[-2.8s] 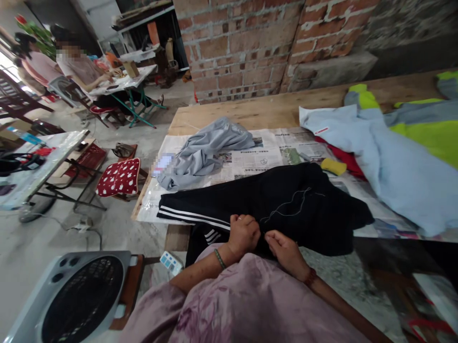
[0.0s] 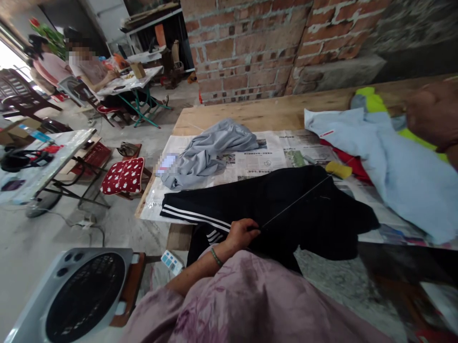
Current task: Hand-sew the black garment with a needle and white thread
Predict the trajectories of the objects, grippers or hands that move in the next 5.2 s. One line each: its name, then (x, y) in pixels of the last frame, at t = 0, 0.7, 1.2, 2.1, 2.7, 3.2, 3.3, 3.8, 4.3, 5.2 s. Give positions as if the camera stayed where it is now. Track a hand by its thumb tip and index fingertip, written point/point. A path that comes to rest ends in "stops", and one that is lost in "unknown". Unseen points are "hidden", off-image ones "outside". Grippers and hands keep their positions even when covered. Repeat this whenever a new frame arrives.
sewing needle with white thread: hidden (269, 219) (275, 223) (276, 222) (275, 218) (275, 219) (279, 220) (266, 235) (263, 229) (261, 227)
left hand: (258, 230)/(259, 226) (244, 240)/(242, 237) (249, 241)/(250, 242) (256, 232)/(253, 234) (254, 229)/(253, 231) (254, 226)/(257, 226) stops

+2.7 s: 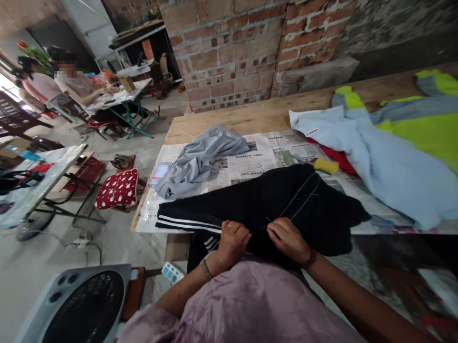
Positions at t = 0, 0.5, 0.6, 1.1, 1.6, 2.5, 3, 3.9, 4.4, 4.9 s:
sewing needle with white thread: (268, 220) (268, 222) (272, 222) (261, 238) (258, 232) stops
left hand: (249, 233)/(248, 235) (249, 230)/(251, 229) (248, 229)/(252, 228) (248, 229)/(253, 226) (250, 230)/(255, 228) (250, 232)/(254, 229) (251, 232)/(255, 233) (252, 229)/(255, 232) (252, 233)/(253, 237) (251, 231)/(253, 233)
right hand: (270, 229)/(267, 230) (272, 229)/(266, 225) (279, 230)/(270, 222) (263, 241)/(259, 241) (261, 238)/(258, 239) (258, 237)/(256, 238) (257, 235)/(255, 237) (258, 233)/(256, 238) (257, 234)/(255, 237) (258, 237)/(258, 243)

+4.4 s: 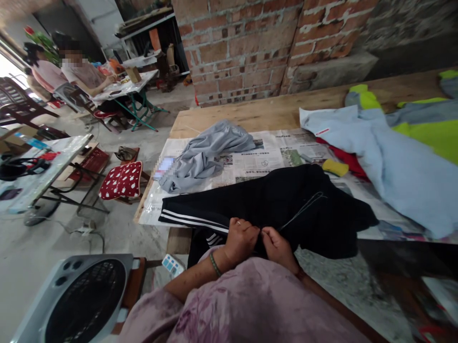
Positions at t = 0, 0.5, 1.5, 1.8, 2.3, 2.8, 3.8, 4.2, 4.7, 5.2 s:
right hand: (262, 232)/(259, 235) (262, 235)/(261, 241) (259, 224)/(257, 227) (258, 220)/(262, 226) (259, 215)/(264, 222) (260, 215)/(265, 222) (257, 216)/(259, 223) (261, 217)/(264, 225) (262, 220)/(261, 224) (260, 219)/(261, 222)

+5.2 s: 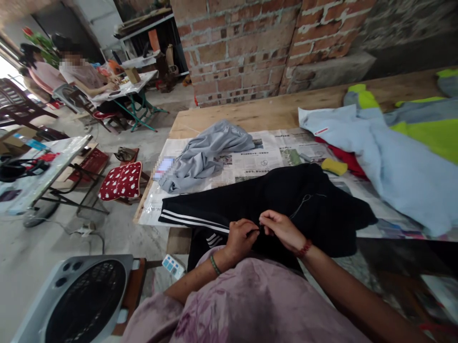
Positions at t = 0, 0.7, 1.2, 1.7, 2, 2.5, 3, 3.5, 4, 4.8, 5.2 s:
sewing needle with white thread: (260, 226) (265, 227) (262, 222) (262, 211) (251, 215) (279, 192) (336, 144) (368, 114) (348, 120) (277, 210) (274, 212)
left hand: (257, 231)/(261, 230) (260, 235)/(264, 235) (260, 233)/(263, 236) (255, 230)/(259, 227) (255, 230)/(259, 231) (252, 229)/(255, 229) (250, 228)/(254, 227) (250, 229)/(254, 228) (250, 228)/(254, 227) (239, 233)/(242, 225) (186, 212)/(183, 207)
right hand: (260, 218)/(260, 221) (262, 213)/(265, 214) (261, 213)/(264, 216) (267, 202)/(267, 201) (258, 217)/(253, 216) (286, 195)/(276, 198) (344, 145)/(334, 149) (377, 114)/(366, 123) (351, 122)/(347, 111) (279, 221)/(274, 219) (275, 223)/(272, 222)

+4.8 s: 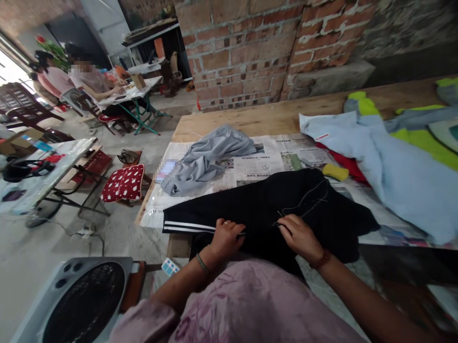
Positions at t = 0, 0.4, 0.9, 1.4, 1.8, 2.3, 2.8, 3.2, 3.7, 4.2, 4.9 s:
sewing needle with white thread: (279, 213) (276, 216) (270, 221) (270, 223) (270, 224) (268, 225) (270, 223) (275, 220) (266, 239) (267, 218) (260, 225)
left hand: (241, 236)/(244, 229) (188, 214)/(186, 209) (154, 206)/(159, 197) (259, 239)/(258, 223) (256, 233)/(258, 232) (251, 232)/(249, 234) (252, 230)/(253, 229) stops
right hand: (281, 225)/(276, 223) (277, 227)/(274, 226) (273, 230)/(269, 230) (274, 233)/(268, 230) (271, 234)/(267, 232) (269, 235)/(265, 233) (270, 232)/(267, 231) (281, 228)/(273, 219) (267, 242)/(262, 242) (276, 220)/(267, 220) (268, 223)/(261, 227)

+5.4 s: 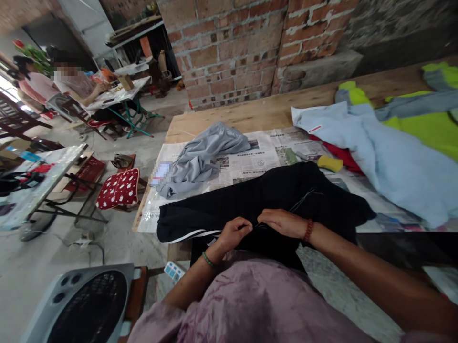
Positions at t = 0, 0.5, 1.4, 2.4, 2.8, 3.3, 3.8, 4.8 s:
sewing needle with white thread: (258, 223) (257, 223) (257, 223) (254, 225) (255, 224) (262, 215) (253, 229) (257, 231)
right hand: (265, 221)/(258, 225) (262, 221)/(257, 226) (253, 215)/(257, 222) (251, 219)/(255, 226) (251, 220)/(256, 226) (265, 222)/(259, 216) (255, 230)/(252, 233) (260, 232)/(256, 233)

